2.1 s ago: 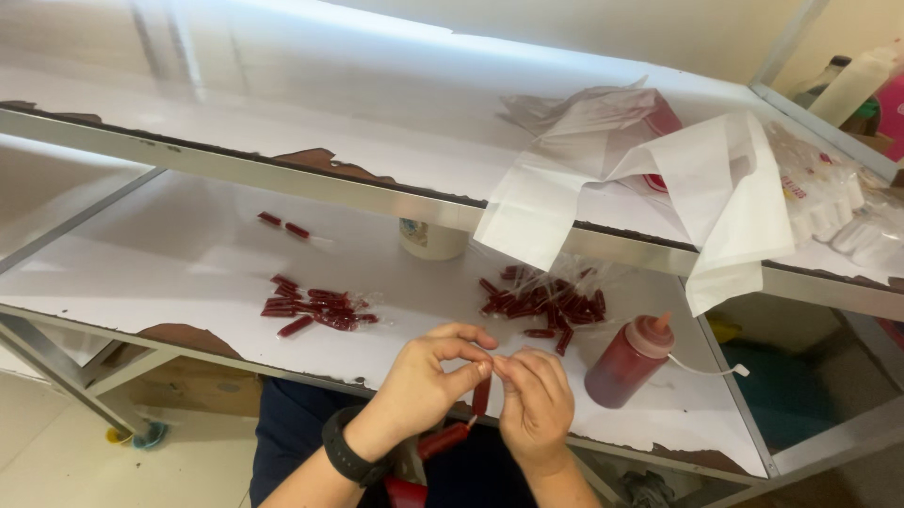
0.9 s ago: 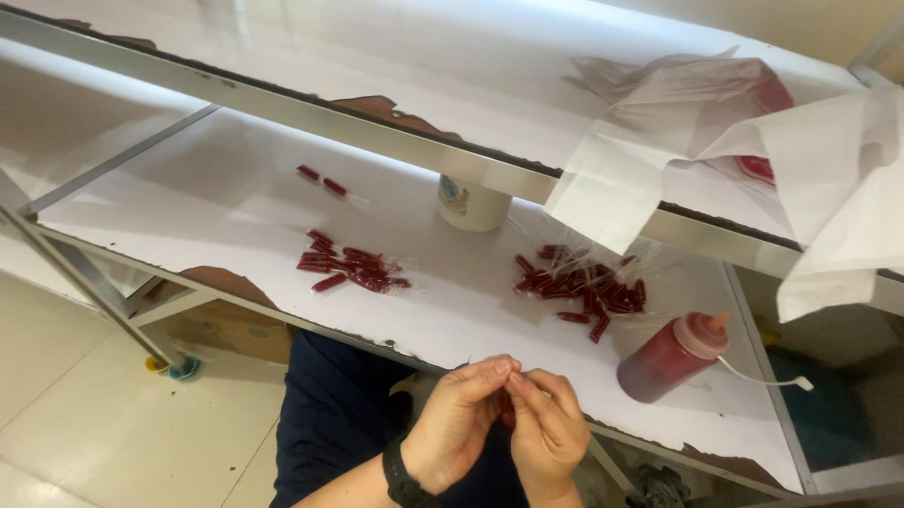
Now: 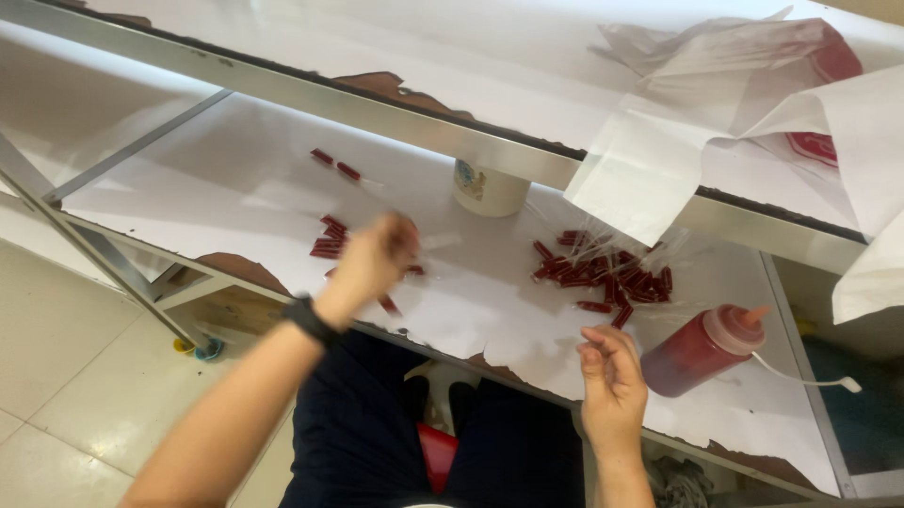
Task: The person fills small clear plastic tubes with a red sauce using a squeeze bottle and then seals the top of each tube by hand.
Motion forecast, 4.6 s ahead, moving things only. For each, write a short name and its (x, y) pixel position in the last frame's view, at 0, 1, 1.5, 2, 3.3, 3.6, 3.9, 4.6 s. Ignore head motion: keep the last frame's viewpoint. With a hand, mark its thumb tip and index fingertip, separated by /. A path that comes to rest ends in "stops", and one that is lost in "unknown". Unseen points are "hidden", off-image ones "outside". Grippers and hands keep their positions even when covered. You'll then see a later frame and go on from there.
clear tube of red sauce: (414, 243) (316, 159) stops
clear tube of red sauce: hidden (391, 252) (484, 314) (515, 297) (526, 334) (522, 366) (532, 378) (512, 364)
left hand: (407, 244)/(412, 234) (408, 251)/(410, 247) (479, 248)/(480, 239) (540, 252)/(564, 261) (522, 277)/(523, 273) (531, 298)/(530, 297) (539, 310)/(537, 303) (517, 355)/(518, 351)
right hand: (584, 347)/(581, 334) (534, 368)/(533, 364) (478, 264)/(497, 230) (559, 246)/(548, 234) (533, 325)/(547, 290) (549, 335)/(519, 317) (573, 339)/(512, 343) (525, 373)/(523, 313)

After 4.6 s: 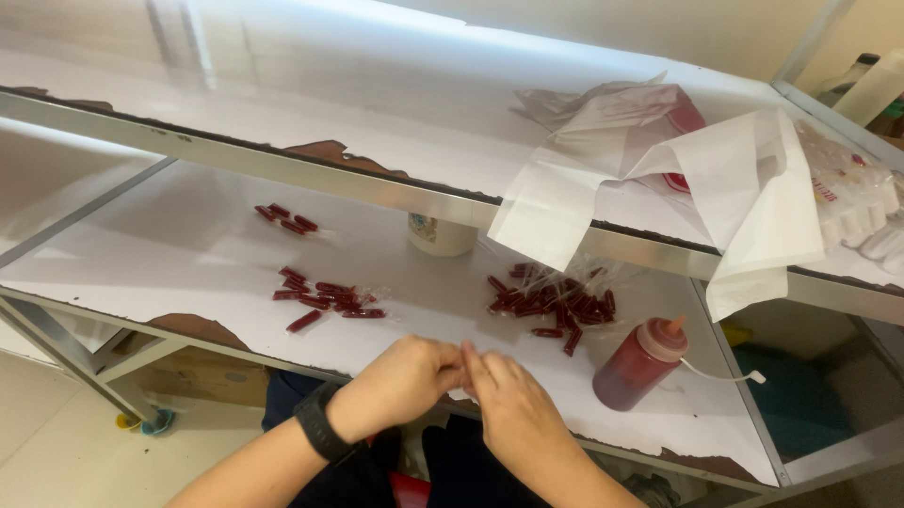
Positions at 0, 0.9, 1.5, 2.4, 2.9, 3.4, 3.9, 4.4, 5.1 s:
clear tube of red sauce: (468, 382) (501, 374) (494, 354) (472, 381) (478, 393) (376, 300) (320, 234) stops
clear tube of red sauce: hidden hidden hidden hidden hidden hidden hidden (329, 281) (459, 369)
left hand: (469, 371)/(471, 369) (502, 398)/(508, 393) (491, 344)/(495, 348) (472, 354)/(478, 364) (474, 382)/(462, 390) (373, 302)/(374, 294) (368, 297)/(364, 293) (340, 260)/(337, 265) (458, 299)/(470, 304)
right hand: (479, 388)/(472, 335) (506, 371)/(504, 369) (489, 364)/(503, 349) (468, 389)/(478, 353) (481, 380)/(493, 383) (506, 363)/(509, 354) (524, 388)/(522, 388) (515, 393)/(512, 393) (468, 282)/(466, 277)

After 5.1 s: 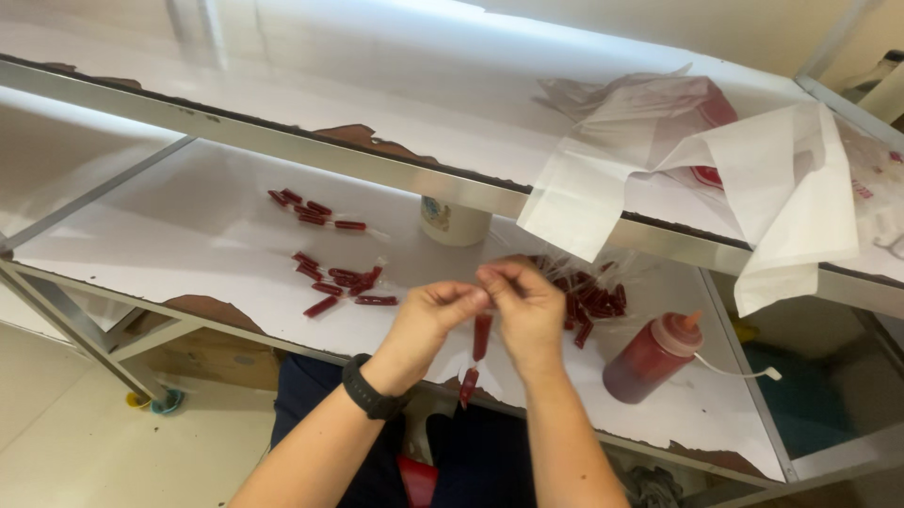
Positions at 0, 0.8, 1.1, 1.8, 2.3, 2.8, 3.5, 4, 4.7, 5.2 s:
clear tube of red sauce: (476, 361) (544, 363) (570, 376) (535, 358) (530, 386) (496, 385) (515, 441) (516, 360) (488, 394) (507, 374)
left hand: (477, 291)/(488, 296) (553, 313)/(564, 325) (547, 319)/(563, 331) (521, 303)/(518, 299) (525, 318)/(524, 317) (515, 355)/(516, 351) (511, 378)/(516, 371) (518, 328)/(524, 327) (500, 346)/(504, 352) (492, 356)/(504, 363)
right hand: (486, 274)/(484, 270) (557, 276)/(553, 279) (590, 279)/(570, 279) (534, 327)/(513, 333) (531, 346)/(497, 363) (522, 383)/(515, 339) (512, 362)/(512, 360) (527, 341)/(543, 331) (506, 352)/(511, 357) (496, 376)/(501, 371)

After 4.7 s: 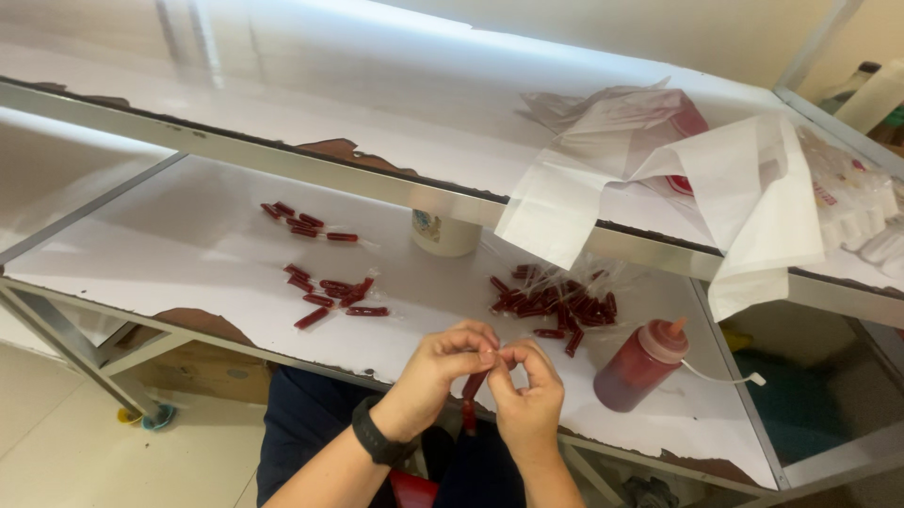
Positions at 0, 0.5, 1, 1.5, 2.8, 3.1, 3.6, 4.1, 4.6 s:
clear tube of red sauce: (469, 397) (486, 377) (467, 396) (336, 226) (307, 213) stops
clear tube of red sauce: hidden hidden hidden hidden (453, 343) (475, 351) (504, 356) (499, 330) (483, 373)
left hand: (486, 350)/(491, 356) (478, 361)/(490, 367) (484, 403)/(468, 399) (355, 227)/(353, 214) (463, 271)/(492, 276) (496, 290)/(509, 302) (500, 311)/(517, 325) (471, 286)/(468, 283) (484, 306)/(481, 306)
right hand: (494, 356)/(498, 361) (482, 380)/(487, 375) (519, 358)/(525, 368) (537, 359)/(529, 354) (485, 267)/(477, 258) (502, 276)/(498, 276) (547, 275)/(527, 269) (481, 327)/(494, 316) (511, 338)/(460, 343)

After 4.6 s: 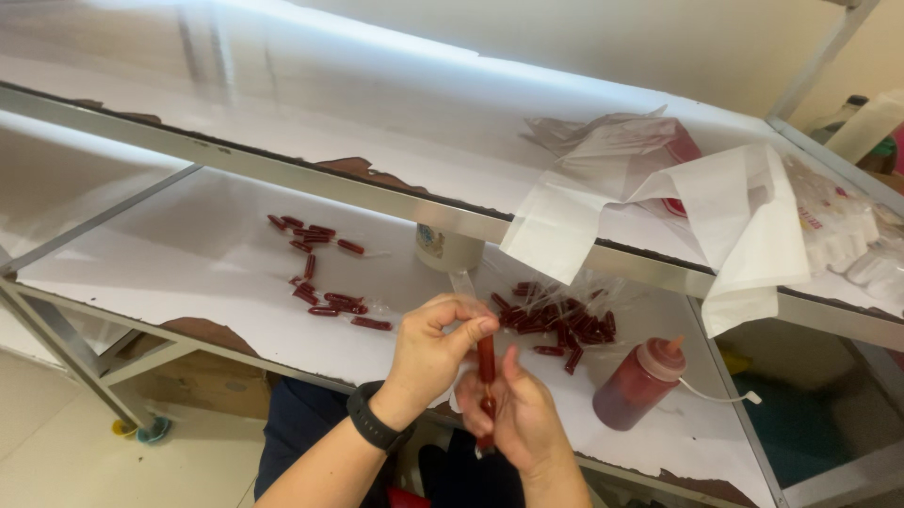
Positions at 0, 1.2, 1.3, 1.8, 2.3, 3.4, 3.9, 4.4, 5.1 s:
clear tube of red sauce: (487, 388) (481, 385) (498, 337) (498, 368) (495, 365) (470, 430) (456, 411) (356, 238) (329, 246)
left hand: (489, 322)/(487, 322) (466, 393)/(475, 382) (497, 380)/(501, 364) (501, 378)/(502, 371) (496, 357)/(502, 354) (472, 363)/(477, 374) (475, 406)/(461, 405) (371, 240)/(369, 227) (347, 236)/(348, 235)
right hand: (515, 354)/(465, 358) (511, 403)/(501, 400) (509, 407)/(491, 406) (508, 360)/(509, 357) (490, 371)/(503, 360) (463, 393)/(473, 392) (507, 372)/(516, 377) (540, 379)/(537, 374) (516, 392)/(514, 387)

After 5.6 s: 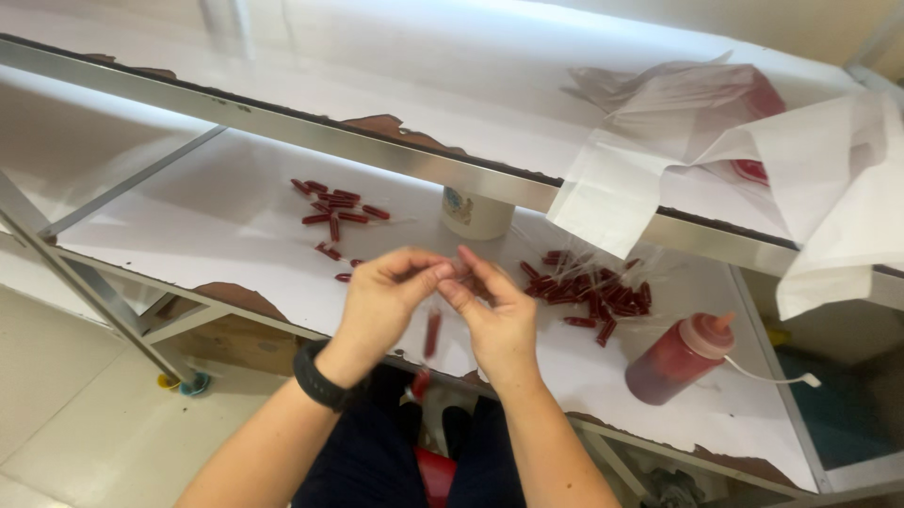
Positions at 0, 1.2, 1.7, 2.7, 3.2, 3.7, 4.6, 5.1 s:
clear tube of red sauce: (427, 361) (523, 384) (532, 347) (529, 358) (528, 362) (529, 375) (532, 408) (522, 367)
left hand: (440, 269)/(442, 264) (543, 335)/(556, 352) (507, 296)/(516, 293) (543, 342)/(533, 345) (529, 354)/(519, 346) (499, 377)/(499, 374) (538, 403)/(534, 398) (518, 350)/(529, 348)
right hand: (448, 290)/(461, 254) (562, 277)/(549, 281) (524, 329)/(510, 322) (508, 306)/(495, 298) (504, 328)/(497, 320) (501, 377)/(506, 360) (541, 382)/(533, 380) (523, 367)/(535, 356)

